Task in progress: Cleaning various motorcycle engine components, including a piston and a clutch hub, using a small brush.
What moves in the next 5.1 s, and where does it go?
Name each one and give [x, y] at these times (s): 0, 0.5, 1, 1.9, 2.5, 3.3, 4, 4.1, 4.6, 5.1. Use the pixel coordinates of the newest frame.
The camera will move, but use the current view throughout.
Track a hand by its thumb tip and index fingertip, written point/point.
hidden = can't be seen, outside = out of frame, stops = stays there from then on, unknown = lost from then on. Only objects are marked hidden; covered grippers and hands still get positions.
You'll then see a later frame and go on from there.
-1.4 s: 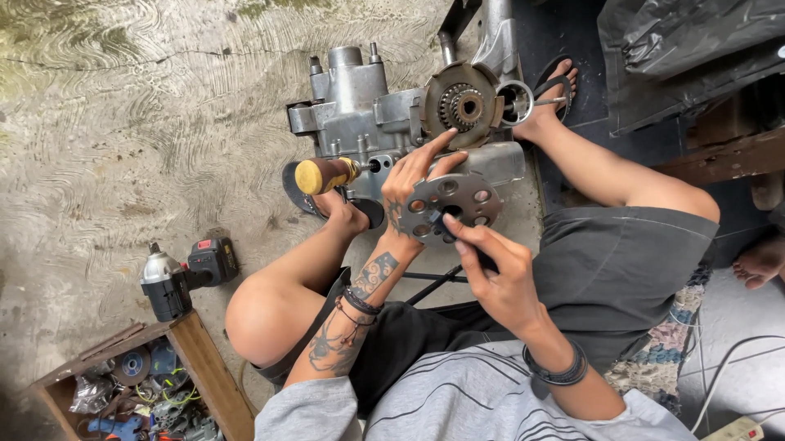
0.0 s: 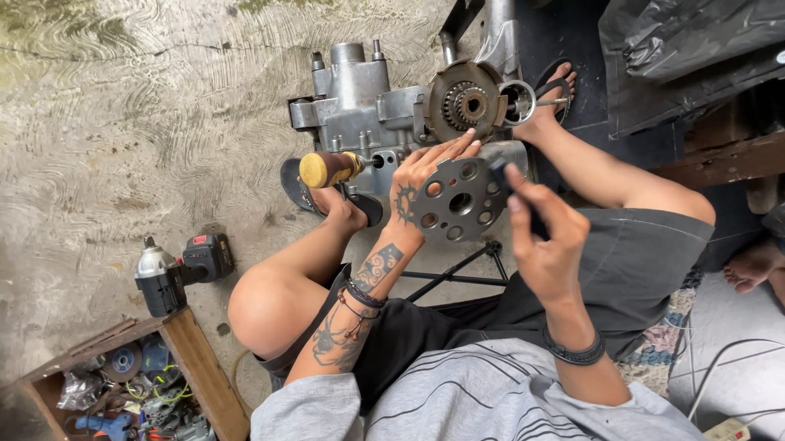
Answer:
small black brush: [522, 198] [490, 217] [467, 211] [474, 245] [485, 249] [486, 242] [489, 248] [486, 256] [521, 228] [516, 225]
left hand: [473, 167]/[480, 142] [474, 171]/[482, 148] [474, 168]/[481, 148] [481, 172]/[483, 135] [488, 193]/[479, 143] [481, 172]/[485, 138] [482, 174]/[483, 146] [477, 175]/[481, 149] [480, 167]/[481, 146] [482, 169]/[484, 146]
right hand: [515, 195]/[506, 189] [482, 213]/[471, 211] [456, 209]/[445, 209] [466, 233]/[450, 230] [477, 240]/[462, 231] [478, 232]/[461, 220] [481, 242]/[466, 232] [478, 248]/[464, 237] [512, 220]/[506, 221] [507, 219]/[501, 218]

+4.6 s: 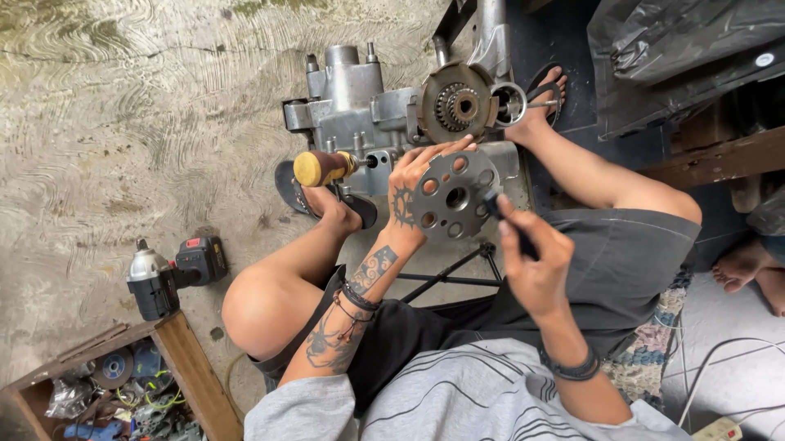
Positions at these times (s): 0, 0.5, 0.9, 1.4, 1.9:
small black brush: [513, 227] [508, 224] [514, 216] [507, 219] [487, 226]
right hand: [504, 220]/[498, 220] [499, 219]/[493, 217] [507, 213]/[502, 212] [496, 214]/[490, 214] [475, 223]/[472, 225]

